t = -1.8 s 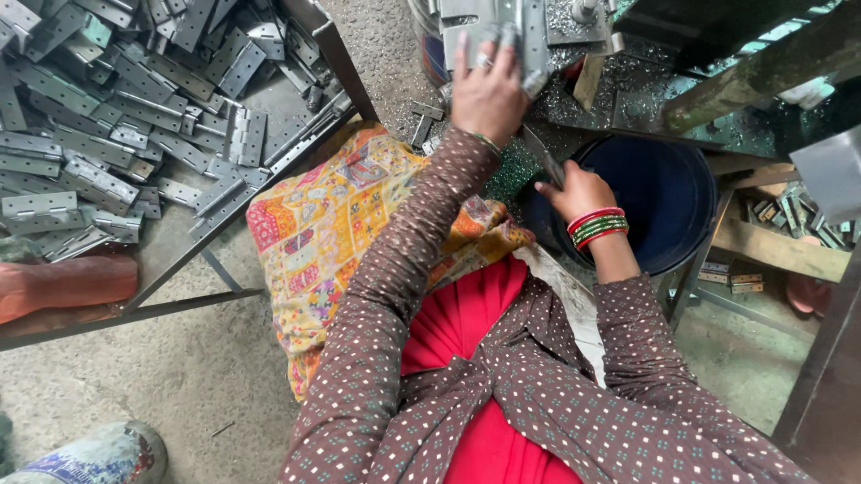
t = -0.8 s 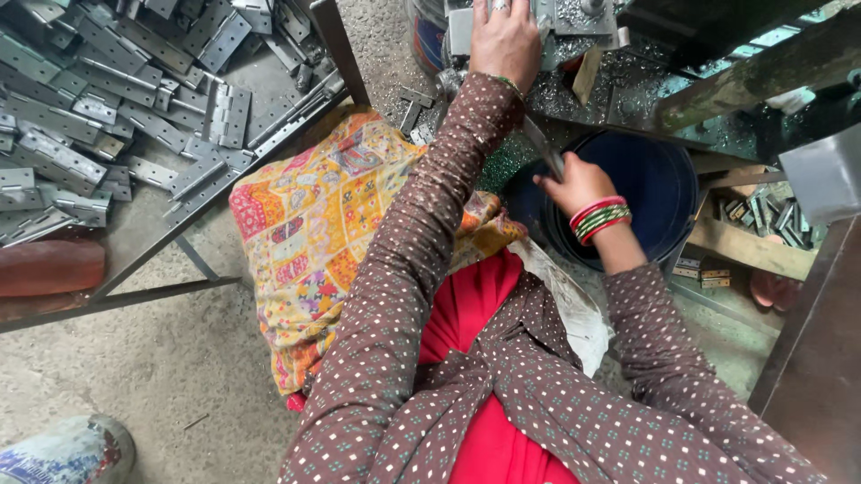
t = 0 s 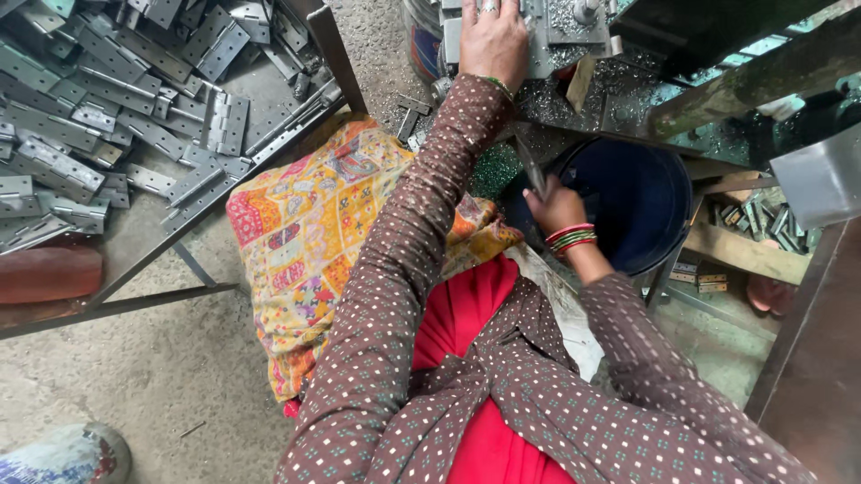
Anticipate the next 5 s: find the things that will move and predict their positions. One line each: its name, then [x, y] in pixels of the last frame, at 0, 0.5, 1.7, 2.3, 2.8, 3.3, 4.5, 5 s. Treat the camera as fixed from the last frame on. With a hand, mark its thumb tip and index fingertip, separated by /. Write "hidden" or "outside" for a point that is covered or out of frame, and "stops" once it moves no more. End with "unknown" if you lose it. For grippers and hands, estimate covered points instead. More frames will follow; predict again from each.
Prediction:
metal machine lever handle: [531, 169] [541, 151] [546, 156] [554, 144] [563, 142] [541, 152] [540, 146] [529, 153]
steel hinge: hidden hidden hidden hidden [176, 50] [484, 24] [523, 39] [520, 15]
left hand: [512, 25]/[512, 18] [514, 25]/[513, 23] [182, 123]/[181, 126] [177, 126]/[133, 127] [183, 53]/[123, 41] [463, 46]/[471, 4] [518, 82]/[508, 51] [513, 40]/[503, 11]
right hand: [526, 189]/[547, 187] [534, 189]/[559, 183] [537, 189]/[558, 193] [545, 172]/[571, 176] [553, 173]/[579, 171] [535, 177]/[564, 176] [532, 175]/[561, 174] [525, 177]/[546, 175]

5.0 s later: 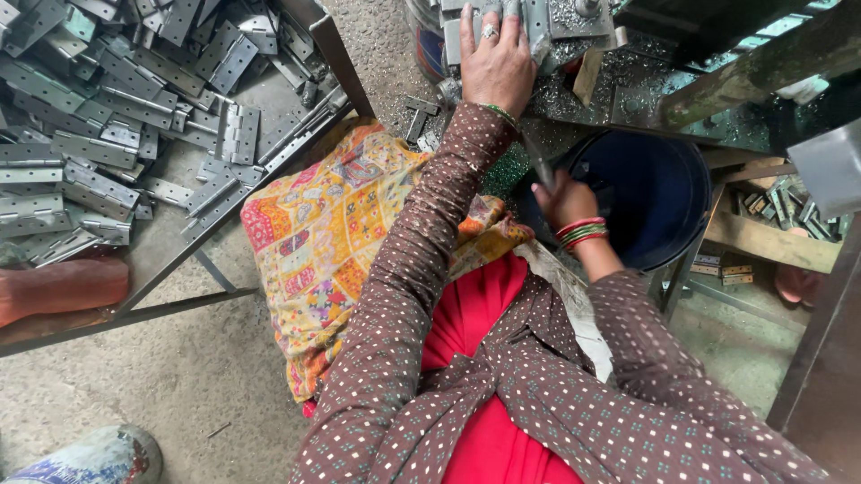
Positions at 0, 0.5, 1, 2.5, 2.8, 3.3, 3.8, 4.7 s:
metal machine lever handle: [538, 161] [543, 149] [538, 157] [544, 157] stops
steel hinge: [530, 27] [531, 14] [531, 5] hidden [543, 61] [511, 26] [536, 33] [538, 25]
left hand: [523, 52]/[513, 23] [520, 40]/[515, 11] [518, 33]/[515, 13] [511, 18]/[508, 19] [533, 98]/[532, 77] [539, 41]/[534, 22] [534, 73]/[523, 49] [530, 46]/[525, 29]
right hand: [535, 185]/[556, 183] [540, 187]/[567, 179] [535, 178]/[554, 175] [538, 190]/[564, 184] [545, 181]/[576, 173] [544, 182]/[572, 175] [544, 182]/[573, 177] [546, 193]/[574, 184]

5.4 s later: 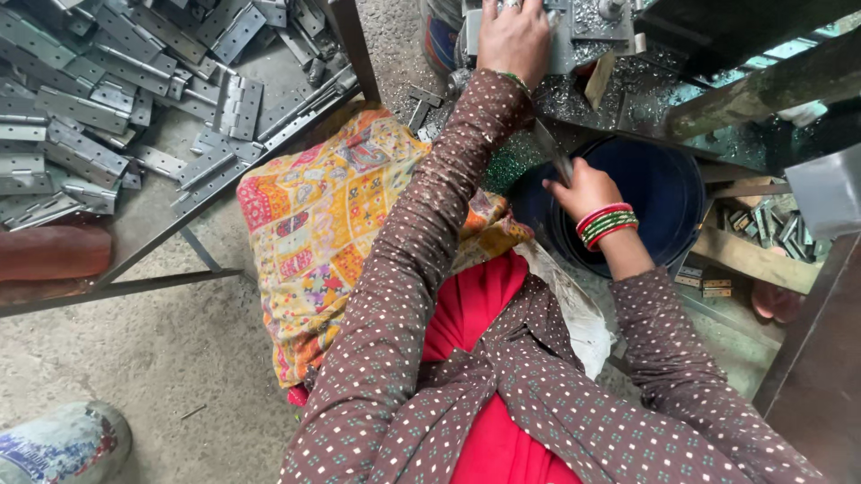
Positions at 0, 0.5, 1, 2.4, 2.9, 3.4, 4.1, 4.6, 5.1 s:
metal machine lever handle: [554, 153] [539, 158] [535, 157] [579, 139] [554, 130] [525, 140] hidden hidden [584, 152]
steel hinge: hidden hidden hidden hidden [153, 79] [379, 65] [405, 148] [389, 133] [461, 120]
left hand: [535, 31]/[535, 20] [532, 29]/[534, 17] [525, 15]/[521, 20] [184, 142]/[176, 150] [169, 102]/[128, 99] [371, 59]/[371, 57] [384, 151]/[363, 135] [368, 142]/[349, 124] [434, 142]/[427, 112]
right hand: [548, 189]/[574, 183] [533, 187]/[552, 181] [532, 182]/[547, 180] [567, 173]/[589, 182] [541, 160]/[569, 174] [500, 161]/[534, 163] [50, 435]/[68, 397] [344, 209]/[357, 194] [563, 172]/[566, 167]

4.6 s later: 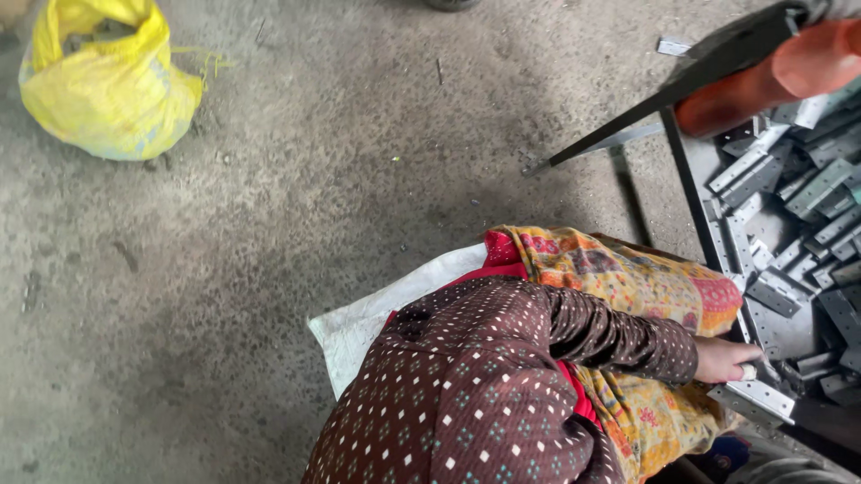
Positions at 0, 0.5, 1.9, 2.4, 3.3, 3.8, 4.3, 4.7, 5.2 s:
steel hinge: [756, 401] [756, 480] outside outside outside outside outside outside outside
left hand: [755, 379]/[778, 368] [741, 445]/[770, 448] outside outside outside outside unknown
right hand: [728, 352]/[725, 360] outside outside outside outside outside outside outside outside

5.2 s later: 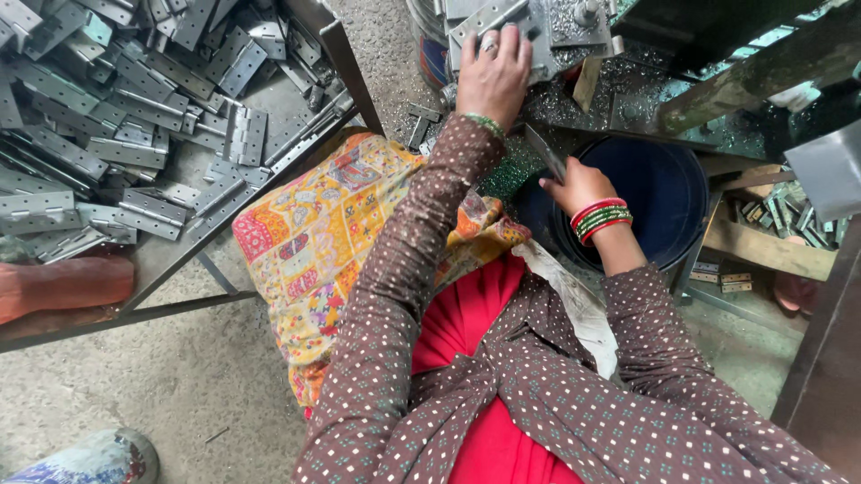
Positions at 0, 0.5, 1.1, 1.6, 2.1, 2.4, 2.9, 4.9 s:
metal machine lever handle: [543, 153] [552, 152] [548, 167] [540, 167] [550, 154] [544, 163] [550, 156] [554, 129]
steel hinge: [492, 21] [540, 36] [545, 33] [539, 26] [539, 21] hidden hidden hidden
left hand: [519, 54]/[515, 29] [532, 67]/[529, 40] [528, 58]/[527, 31] [528, 43]/[526, 22] [527, 44]/[527, 34] [524, 39]/[523, 29] [526, 21]/[527, 27] [188, 81]/[186, 77]
right hand: [543, 181]/[570, 177] [545, 178]/[572, 176] [539, 186]/[556, 185] [537, 187]/[555, 184] [545, 188]/[570, 182] [535, 187]/[553, 184] [545, 183]/[568, 176] [543, 157]/[570, 158]

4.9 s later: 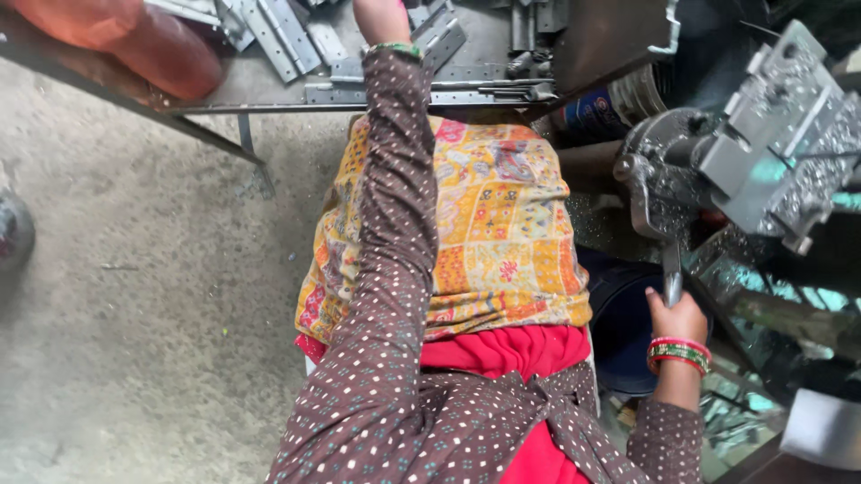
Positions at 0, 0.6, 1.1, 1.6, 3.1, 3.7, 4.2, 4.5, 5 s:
metal machine lever handle: [671, 273] [650, 259] [645, 261] [636, 258] [637, 262] [621, 260] [635, 260] [618, 261] [644, 263]
steel hinge: hidden [703, 144] [718, 174] [743, 168] hidden hidden hidden hidden [762, 145]
left hand: outside [676, 151]/[678, 129] [698, 210]/[712, 179] [719, 185]/[727, 159] [722, 155]/[719, 143] [715, 162]/[716, 146] [708, 152]/[708, 143] [715, 136]/[707, 138] [711, 208]/[709, 192]
right hand: [648, 288]/[664, 302] [635, 277]/[650, 288] [630, 281]/[648, 293] [617, 278]/[632, 287] [618, 280]/[631, 289] [608, 276]/[622, 281] [612, 285]/[633, 289] [604, 273]/[618, 280] [625, 279]/[641, 286]

